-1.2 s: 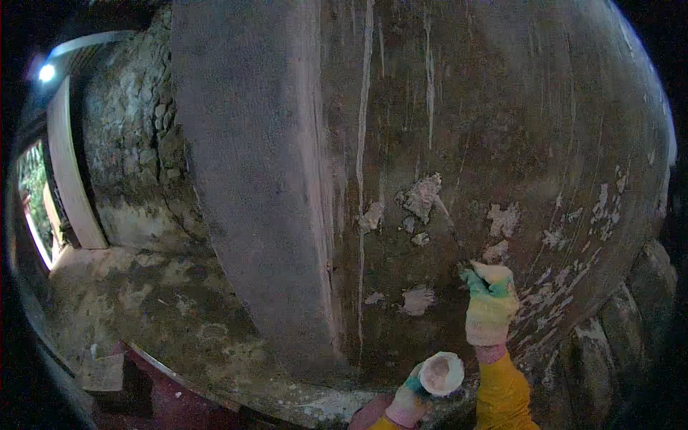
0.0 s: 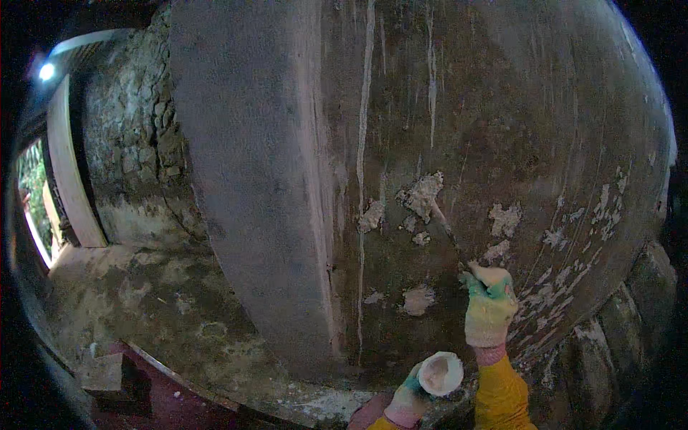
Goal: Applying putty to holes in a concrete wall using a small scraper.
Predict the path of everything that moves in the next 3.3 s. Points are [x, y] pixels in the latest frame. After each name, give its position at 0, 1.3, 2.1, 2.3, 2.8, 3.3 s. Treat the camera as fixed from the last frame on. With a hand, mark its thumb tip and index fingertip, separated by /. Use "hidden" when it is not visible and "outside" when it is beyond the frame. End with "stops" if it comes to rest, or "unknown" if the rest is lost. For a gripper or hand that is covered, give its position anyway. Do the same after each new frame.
small narrow metal scraper: [450, 234] [454, 237] [468, 209] [468, 206] [476, 198] [463, 215]
right hand: [469, 280]/[473, 269] [481, 282]/[478, 266] [482, 258]/[492, 244] [487, 255]/[494, 241] [502, 249]/[504, 228] [501, 260]/[491, 236]

